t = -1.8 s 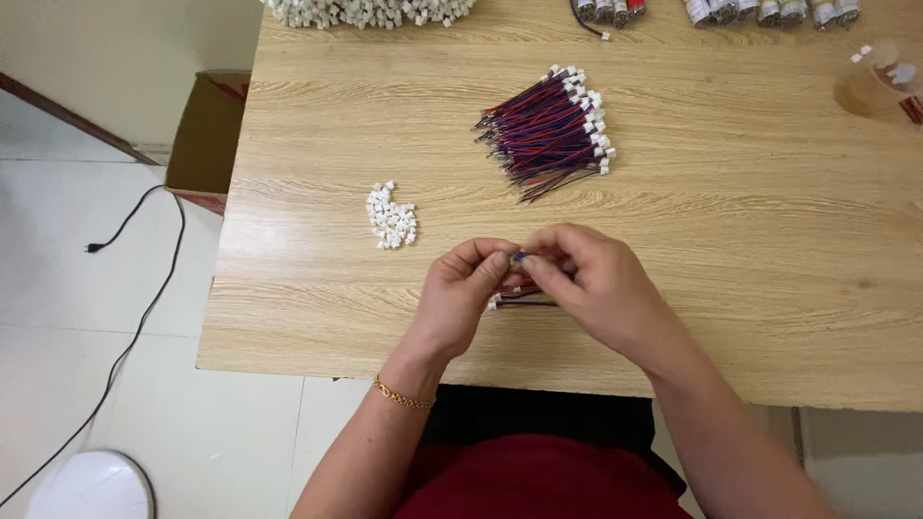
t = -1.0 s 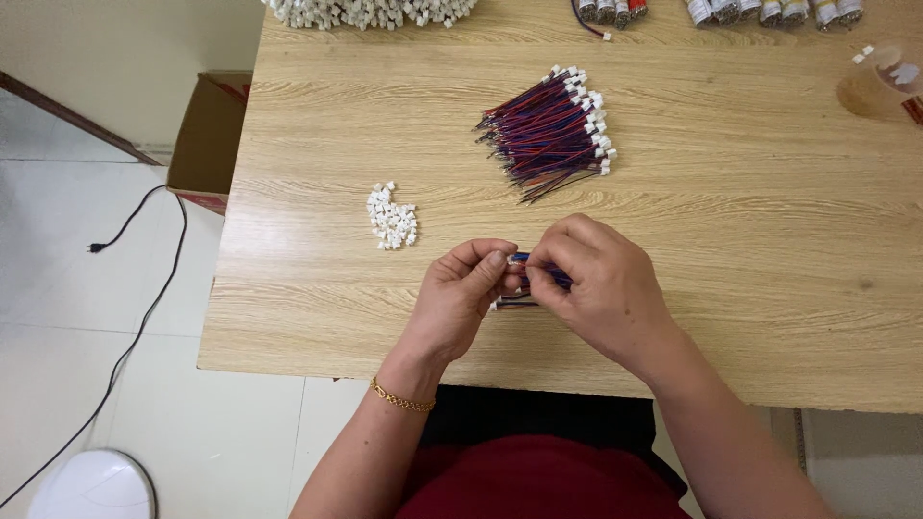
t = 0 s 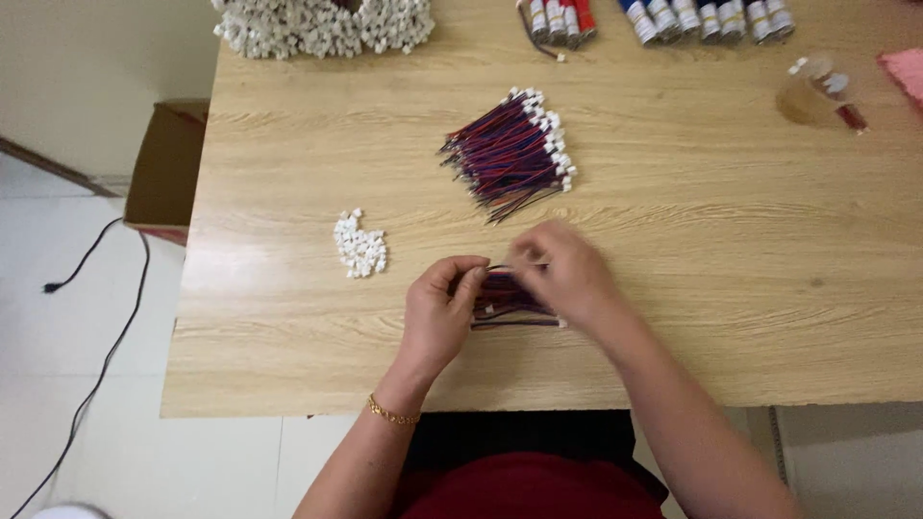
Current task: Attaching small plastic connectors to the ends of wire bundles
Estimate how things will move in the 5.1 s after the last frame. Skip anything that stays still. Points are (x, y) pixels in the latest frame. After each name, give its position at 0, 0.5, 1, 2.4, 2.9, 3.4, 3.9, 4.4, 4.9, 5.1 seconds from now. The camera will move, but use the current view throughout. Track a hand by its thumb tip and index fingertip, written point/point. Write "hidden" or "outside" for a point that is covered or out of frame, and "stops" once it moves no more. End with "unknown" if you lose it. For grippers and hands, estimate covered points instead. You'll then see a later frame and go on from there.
red, blue and black wire bundle with white plug: (512, 268) (517, 249) stops
red, blue and black wire bundle with white plug: hidden (525, 201) (530, 191) (517, 218) (524, 269) (563, 262) (514, 283) (508, 254) stops
left hand: (482, 272)/(487, 265) (478, 243)/(479, 228) (518, 211)/(512, 190) (504, 229)/(500, 193) (539, 274)/(549, 267) (489, 285)/(498, 285) (499, 294)/(499, 297) (474, 258)/(482, 253) (495, 259)/(495, 254) (497, 256)/(495, 253)
right hand: (515, 262)/(517, 248) (554, 197)/(571, 192) (557, 174)/(559, 155) (561, 230)/(566, 208) (550, 272)/(558, 251) (629, 253)/(644, 241) (510, 291)/(508, 284) (515, 264)/(516, 267) (510, 257)/(514, 259) (509, 256)/(509, 260)

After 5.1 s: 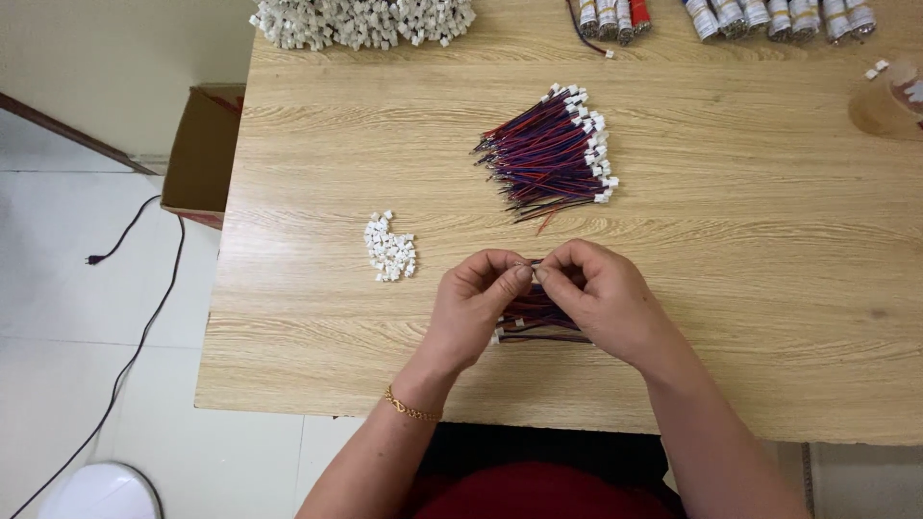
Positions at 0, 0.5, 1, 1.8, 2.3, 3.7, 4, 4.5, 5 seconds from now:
red, blue and black wire bundle with white plug: (542, 268) (546, 270) (543, 282) (535, 282) (547, 282) (549, 293) stops
small white plastic connector: hidden hidden hidden hidden hidden (500, 269) (512, 281) (512, 286) (514, 288)
left hand: (530, 273)/(528, 269) (531, 272)/(529, 270) (522, 279)/(525, 274) (514, 288)/(514, 281) (486, 286)/(469, 244) (491, 269)/(501, 261) (504, 276)/(518, 275) stops
right hand: (544, 276)/(543, 279) (542, 276)/(545, 277) (544, 278)/(544, 289) (533, 285)/(538, 266) (531, 289)/(535, 284) (536, 295)/(540, 294) (535, 296)/(537, 296) (533, 299)/(538, 300) (535, 305)/(539, 306)

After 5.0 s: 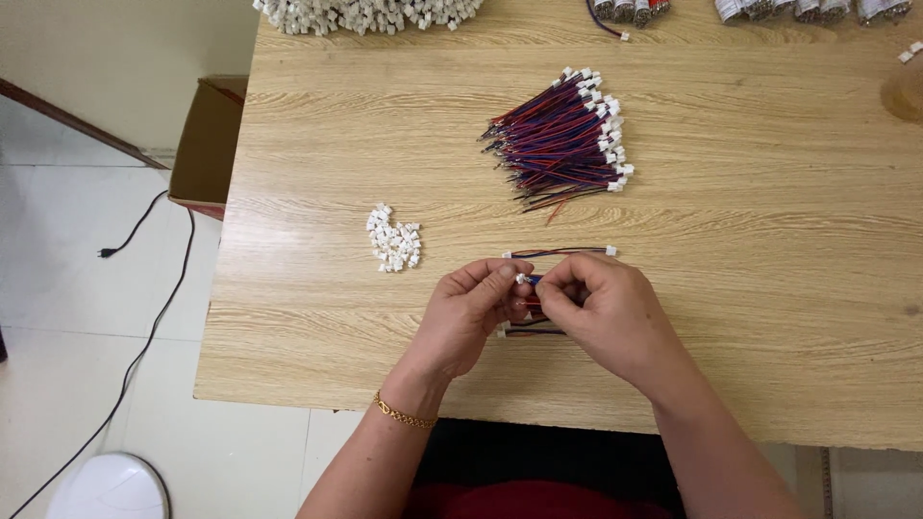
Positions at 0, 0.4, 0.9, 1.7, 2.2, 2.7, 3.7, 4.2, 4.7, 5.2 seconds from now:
left hand: (512, 265)/(527, 270) (512, 266)/(527, 271) (519, 268)/(530, 271) (524, 273)/(537, 274) (528, 271)/(540, 275) (531, 275)/(538, 283) (520, 264)/(529, 257) stops

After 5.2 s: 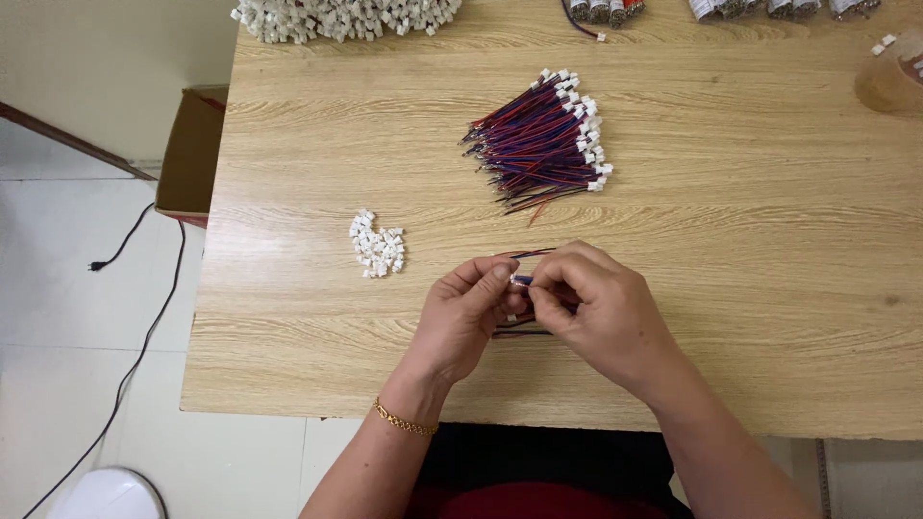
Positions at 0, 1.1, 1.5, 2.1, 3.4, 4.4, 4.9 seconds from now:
red, blue and black wire bundle with white plug: (547, 288) (547, 291) (548, 289) (554, 277) (557, 266) stops
red, blue and black wire bundle with white plug: hidden hidden hidden (545, 198) (576, 200) (565, 241) (577, 236)
left hand: (505, 268)/(515, 265) (511, 271)/(521, 269) (512, 275)/(521, 271) (516, 265)/(522, 260) (583, 219)/(583, 163) (565, 249)/(581, 252) (506, 257)/(511, 262)
right hand: (534, 288)/(540, 293) (538, 285)/(547, 294) (539, 288)/(548, 294) (534, 270)/(539, 273) (596, 213)/(589, 190) (585, 245)/(576, 222) (645, 227)/(651, 202)

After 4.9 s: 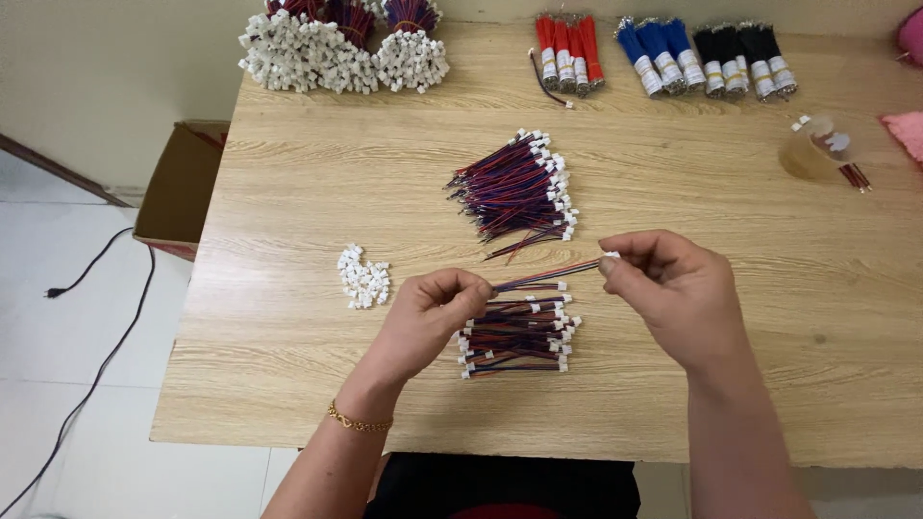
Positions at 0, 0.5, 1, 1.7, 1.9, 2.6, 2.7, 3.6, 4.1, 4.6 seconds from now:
red, blue and black wire bundle with white plug: (549, 274) (525, 295) (532, 298) (520, 291) (514, 298) (538, 292) (537, 293) (527, 299) stops
small white plastic connector: hidden hidden hidden hidden hidden hidden hidden (474, 284) (487, 290) (491, 292)
left hand: (486, 291)/(491, 295) (505, 300)/(506, 312) (485, 281)/(497, 282) (492, 292)/(498, 295) (497, 305)/(497, 304) (384, 264)/(383, 264) (380, 264)/(380, 263) (464, 272)/(482, 274) (475, 282)/(486, 276) (480, 283)/(490, 278)
right hand: (606, 267)/(611, 246) (522, 300)/(528, 278) (531, 304)/(531, 305) (519, 297)/(518, 293) (516, 307)/(509, 295) (523, 297)/(522, 296) (522, 297)/(521, 295) (506, 305)/(509, 305) stops

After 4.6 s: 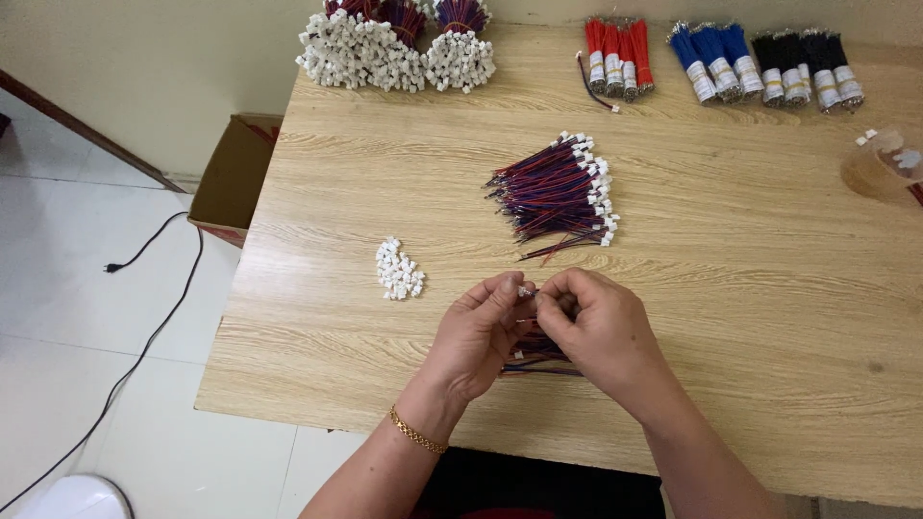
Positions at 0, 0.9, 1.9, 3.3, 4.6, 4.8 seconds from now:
red, blue and black wire bundle with white plug: hidden hidden hidden (578, 271) (545, 290) (545, 287)
left hand: (514, 280)/(523, 276) (511, 277)/(520, 275) (514, 282)/(515, 277) (584, 278)/(593, 271) (527, 291)/(530, 289) (520, 287)/(525, 287)
right hand: (541, 299)/(543, 299) (531, 306)/(529, 303) (540, 292)/(549, 300) (597, 279)/(600, 258) (550, 295)/(550, 298) (554, 283)/(545, 290)

